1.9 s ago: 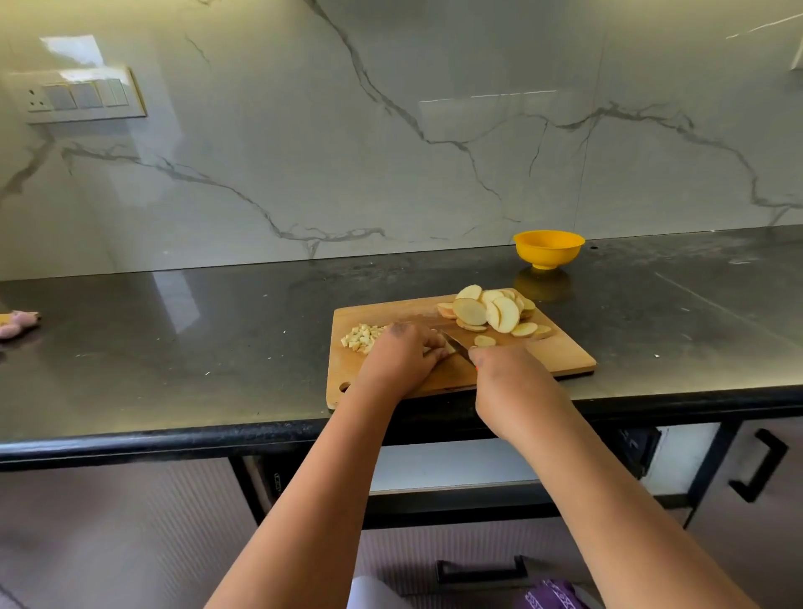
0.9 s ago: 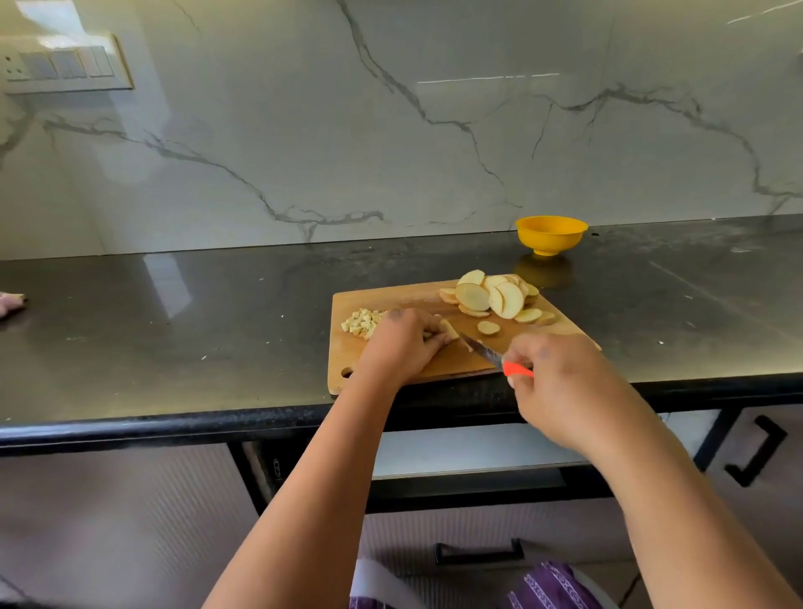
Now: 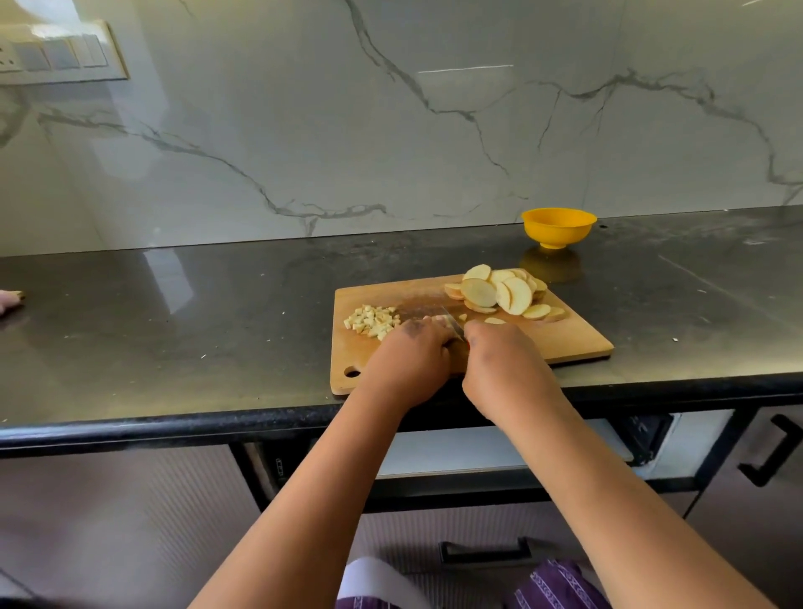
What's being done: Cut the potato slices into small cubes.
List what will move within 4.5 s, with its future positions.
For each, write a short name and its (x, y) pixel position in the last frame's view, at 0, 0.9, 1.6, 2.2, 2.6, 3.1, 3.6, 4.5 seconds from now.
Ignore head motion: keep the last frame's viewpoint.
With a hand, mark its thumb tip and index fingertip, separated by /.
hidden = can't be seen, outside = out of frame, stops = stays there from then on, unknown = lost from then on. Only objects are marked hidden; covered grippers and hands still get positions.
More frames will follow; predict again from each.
small knife with orange-red handle: (460, 333) (490, 316) (525, 299) (511, 320) (477, 340) (481, 356) (468, 345) (460, 347)
potato slice cut into strips: (443, 323) (459, 313) (452, 319) (447, 324) stops
left hand: (439, 340)/(451, 350) (466, 302)/(443, 294) (502, 346)/(494, 330) (457, 324)/(451, 305) (446, 330)/(436, 316) (447, 333)/(438, 322) (426, 339)/(436, 347) (421, 340)/(426, 357)
right hand: (473, 355)/(462, 345) (497, 318)/(495, 313) (527, 302)/(527, 300) (514, 325)/(511, 316) (482, 346)/(476, 342) (497, 368)/(484, 366) (479, 356)/(470, 355) (476, 356)/(463, 358)

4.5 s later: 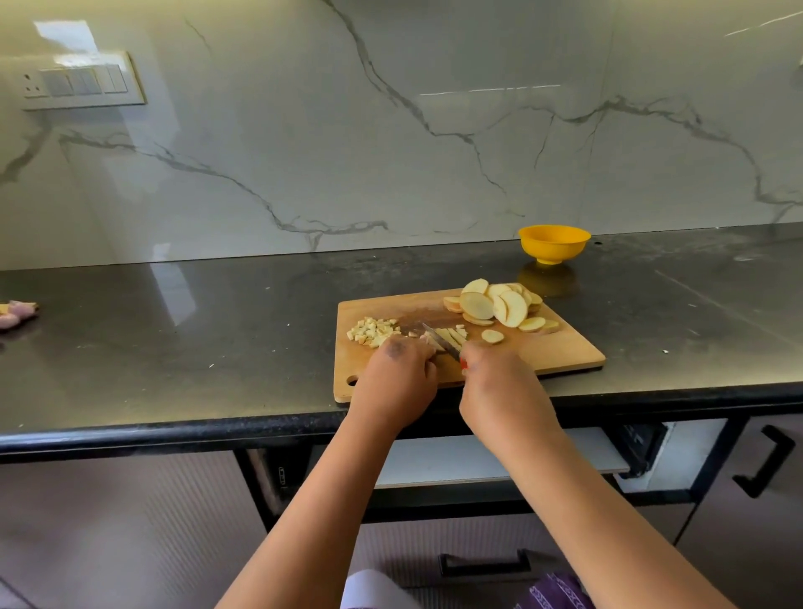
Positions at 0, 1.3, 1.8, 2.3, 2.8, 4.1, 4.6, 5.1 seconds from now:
small knife with orange-red handle: (458, 357) (461, 365) (453, 359) (520, 358) (500, 309) (506, 306) (505, 306) (513, 304)
potato slice cut into strips: (444, 338) (444, 339) (442, 336) (447, 340) (452, 335) (408, 344) (415, 345) (409, 337)
left hand: (421, 350)/(426, 367) (424, 354)/(428, 369) (420, 358)/(425, 375) (441, 359)/(429, 341) (474, 339)/(460, 315) (408, 312)/(403, 313) (439, 338)/(429, 323) (387, 323)/(408, 327)
right hand: (473, 366)/(461, 367) (463, 373)/(459, 366) (466, 368)/(458, 367) (532, 363)/(524, 364) (504, 307)/(501, 308) (508, 313)/(507, 308) (507, 313)/(507, 310) (514, 311)/(514, 306)

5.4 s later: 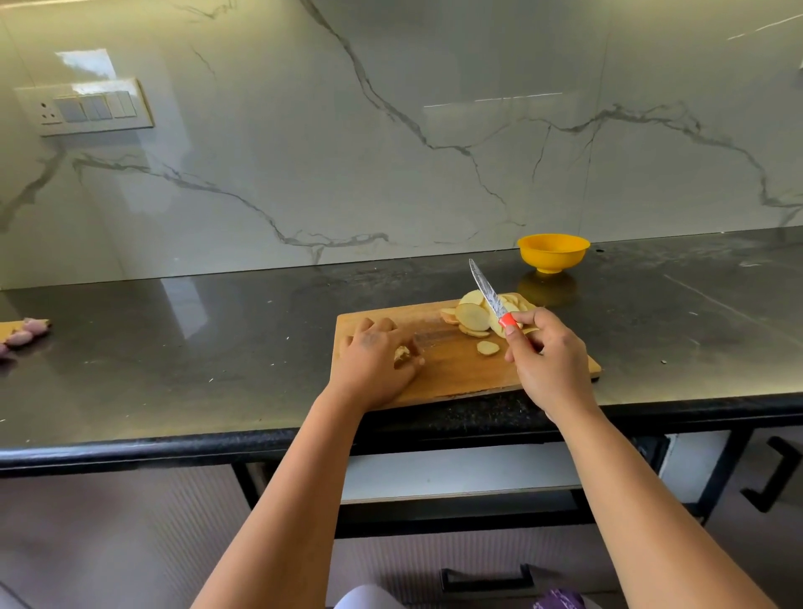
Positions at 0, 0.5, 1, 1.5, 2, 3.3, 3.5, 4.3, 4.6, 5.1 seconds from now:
small knife with orange-red handle: (504, 316) (509, 315) (510, 316) (480, 363) (455, 357) (479, 380) (516, 389) (502, 315) stops
small round potato slice: (487, 348) (472, 349) (457, 350) (442, 351) (440, 350) (441, 352) (441, 351) (445, 357) stops
left hand: (424, 353)/(419, 346) (499, 351)/(493, 342) (455, 339)/(447, 344) (427, 356)/(441, 349) (431, 358)/(445, 358) (424, 360)/(428, 331) (430, 359)/(432, 335) (458, 357)/(456, 353) (458, 353)/(441, 334) (460, 355)/(463, 346)
right hand: (506, 324)/(506, 319) (511, 318)/(511, 319) (512, 318)/(511, 318) (485, 368)/(482, 357) (475, 374)/(463, 367) (490, 391)/(478, 383) (520, 393)/(517, 396) (505, 325)/(506, 317) stops

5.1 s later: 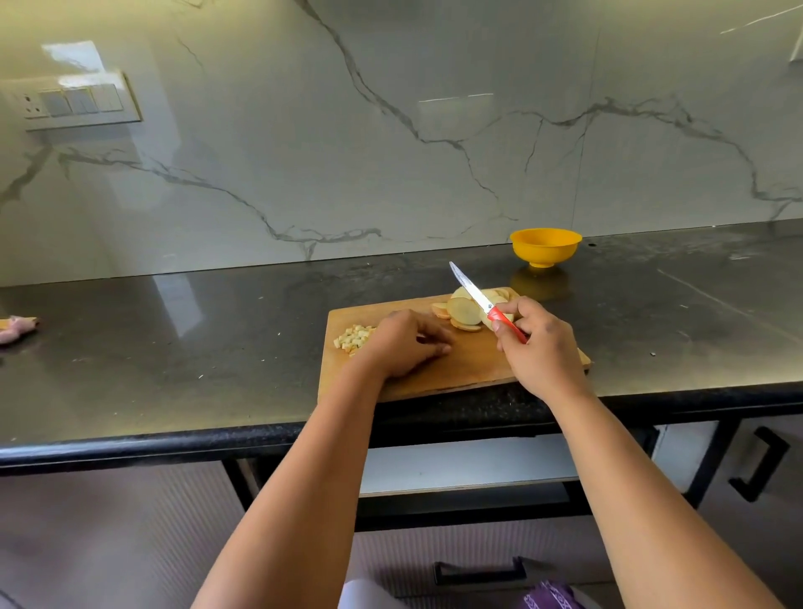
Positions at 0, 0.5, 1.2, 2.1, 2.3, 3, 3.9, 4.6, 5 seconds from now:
small knife with orange-red handle: (492, 310) (480, 360) (503, 375) (478, 363) (515, 375) (485, 313) (505, 301) (507, 301) (515, 296)
large oval potato slice: (464, 310) (464, 310) (464, 310) (464, 310) (464, 310) (464, 310) (464, 310) (441, 344) (440, 345)
left hand: (451, 348)/(454, 339) (429, 355)/(446, 340) (431, 351)/(445, 332) (427, 353)/(435, 354) (428, 354)/(436, 346) (469, 340)/(472, 335) (436, 307)/(429, 292) (447, 315)/(441, 321) (454, 346)/(446, 320)
right hand: (495, 318)/(495, 310) (487, 366)/(480, 364) (512, 381)/(502, 383) (490, 375)/(483, 368) (521, 372)/(517, 376) (490, 319)/(490, 314) (507, 308)/(506, 307) (510, 307)/(509, 305) (515, 310)/(522, 279)

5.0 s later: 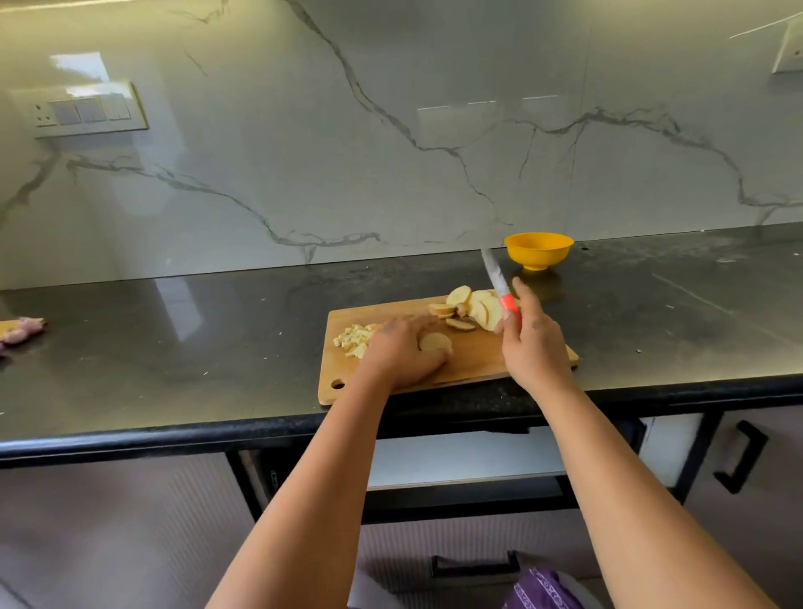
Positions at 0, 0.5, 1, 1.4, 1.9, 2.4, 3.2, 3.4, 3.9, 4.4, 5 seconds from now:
small knife with orange-red handle: (506, 296) (485, 338) (464, 347) (484, 359) (460, 349) (487, 364) (465, 360) (482, 367) (446, 348) (466, 346) (474, 375)
left hand: (448, 344)/(441, 320) (436, 338)/(432, 346) (425, 346)/(429, 356) (427, 343)/(428, 347) (422, 351)/(419, 366) (425, 349)/(426, 358) (412, 345)/(418, 362) (415, 343)/(420, 353) (410, 345)/(414, 365) (406, 343)/(419, 337) (408, 346)/(418, 351)
right hand: (506, 309)/(513, 280) (492, 339)/(483, 326) (477, 360)/(469, 345) (496, 369)/(493, 353) (471, 363)/(466, 351) (496, 367)/(493, 365) (483, 377)/(472, 356) (495, 376)/(486, 370) (461, 366)/(450, 350) (476, 348)/(470, 351) (495, 400)/(484, 375)

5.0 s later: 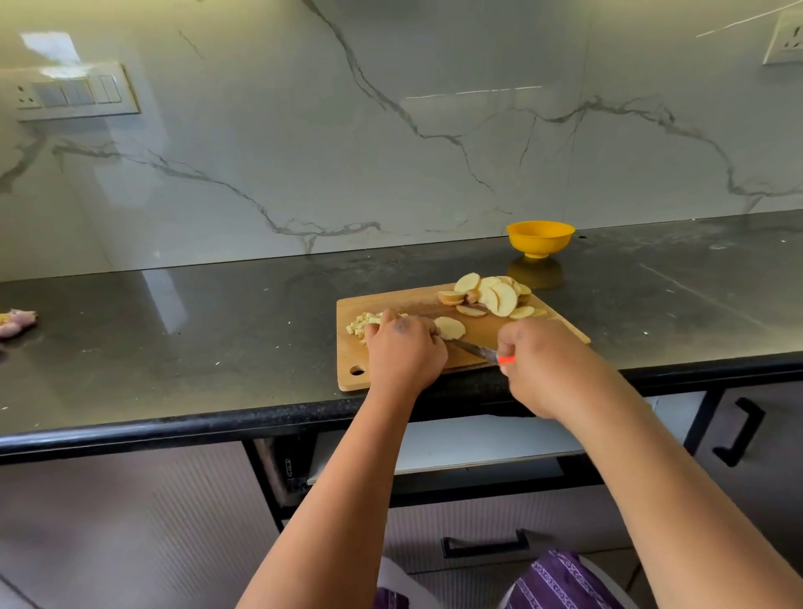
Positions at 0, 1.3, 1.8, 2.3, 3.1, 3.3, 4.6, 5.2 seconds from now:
small knife with orange-red handle: (496, 357) (518, 308) (504, 299) (504, 299) (500, 305) (502, 328) (483, 343) (514, 358)
left hand: (425, 331)/(433, 336) (436, 325)/(430, 314) (429, 321)/(426, 312) (465, 314)/(455, 313) (463, 332)/(460, 319) (458, 331)/(455, 326) (460, 342)/(446, 317) (461, 342)/(447, 319)
right hand: (518, 380)/(504, 356) (522, 307)/(523, 309) (508, 308)/(508, 302) (508, 309)/(509, 303) (505, 317)/(502, 309) (507, 333)/(502, 331) (499, 347)/(489, 355) (528, 367)/(517, 362)

